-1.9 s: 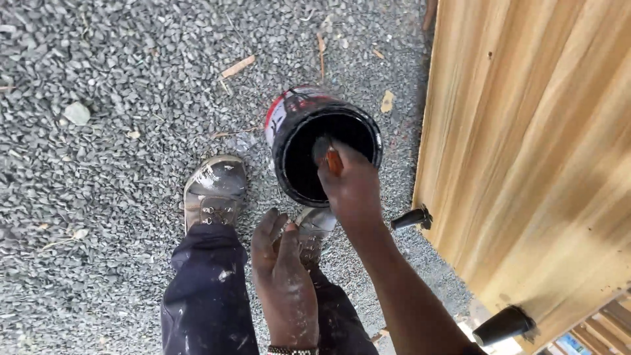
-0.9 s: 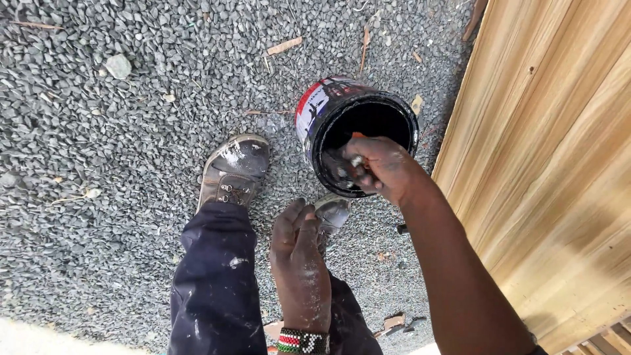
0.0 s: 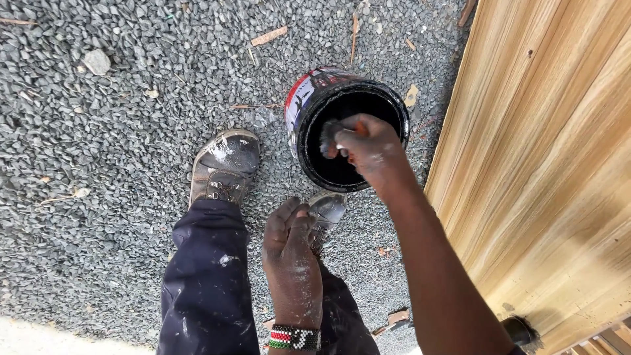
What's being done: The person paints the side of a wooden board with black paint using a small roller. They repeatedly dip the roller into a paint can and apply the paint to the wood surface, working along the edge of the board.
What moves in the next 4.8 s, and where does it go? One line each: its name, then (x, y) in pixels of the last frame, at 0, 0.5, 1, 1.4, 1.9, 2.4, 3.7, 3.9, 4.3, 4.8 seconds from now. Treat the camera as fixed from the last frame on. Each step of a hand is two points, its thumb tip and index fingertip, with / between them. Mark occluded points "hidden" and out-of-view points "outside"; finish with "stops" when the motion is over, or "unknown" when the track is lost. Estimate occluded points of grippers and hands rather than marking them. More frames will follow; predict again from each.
orange-handled paint brush: (337, 136) (337, 193) (409, 204) (405, 202) (400, 200) hidden hidden (399, 216) (404, 238) (401, 256)
left hand: (300, 214)/(300, 199) (313, 225)/(317, 215) (379, 243)/(380, 242) (379, 239)/(383, 240) (386, 235)/(389, 235) (376, 229)/(378, 226) (384, 236)/(381, 232) (374, 240)/(371, 234) (367, 249)/(365, 244) (391, 306)/(391, 300)
right hand: (337, 139)/(332, 137) (343, 190)/(348, 197) (417, 205)/(414, 205) (407, 213)/(408, 213) (399, 219)/(397, 214) (415, 213)/(416, 208) (380, 223)/(378, 220) (384, 231)/(386, 226) (395, 241)/(394, 236) (400, 256)/(397, 253)

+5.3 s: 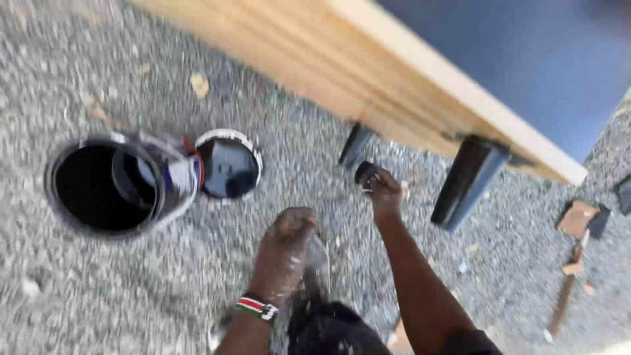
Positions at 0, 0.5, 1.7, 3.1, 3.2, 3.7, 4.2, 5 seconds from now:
orange-handled paint brush: (368, 177) (352, 152) (361, 144) (352, 166) (341, 168) (254, 226) (113, 225) hidden
open can of black paint: (122, 184) (122, 184) (122, 184) (122, 184) (122, 184) (122, 184) (122, 182) outside
left hand: (314, 219)/(314, 215) (300, 132)/(306, 127) (311, 136)/(313, 126) (287, 144)/(292, 140) (276, 155)/(282, 149) (108, 272)/(121, 259) (168, 230)/(171, 227) outside
right hand: (372, 172)/(372, 163) (354, 150)/(347, 134) (355, 148)/(352, 136) (355, 152)/(350, 145) (347, 160)/(340, 159) (261, 225)/(251, 221) (113, 227)/(124, 231) unknown

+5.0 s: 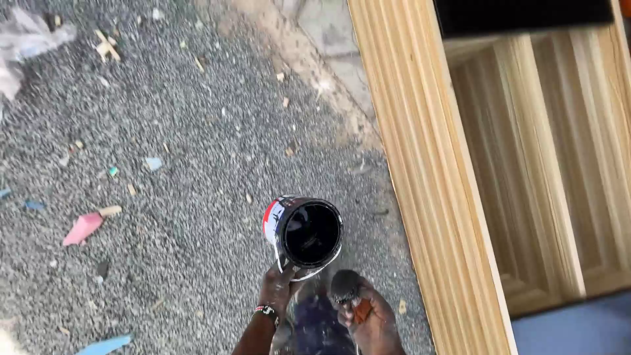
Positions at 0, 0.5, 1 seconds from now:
orange-handled paint brush: (351, 296) (333, 182) (301, 46)
open can of black paint: (304, 232) (280, 88) outside
left hand: (298, 267)/(295, 259) (272, 131)/(273, 139) (231, 45)/(235, 52)
right hand: (364, 289)/(345, 279) (341, 172)/(332, 172) (298, 43)/(301, 44)

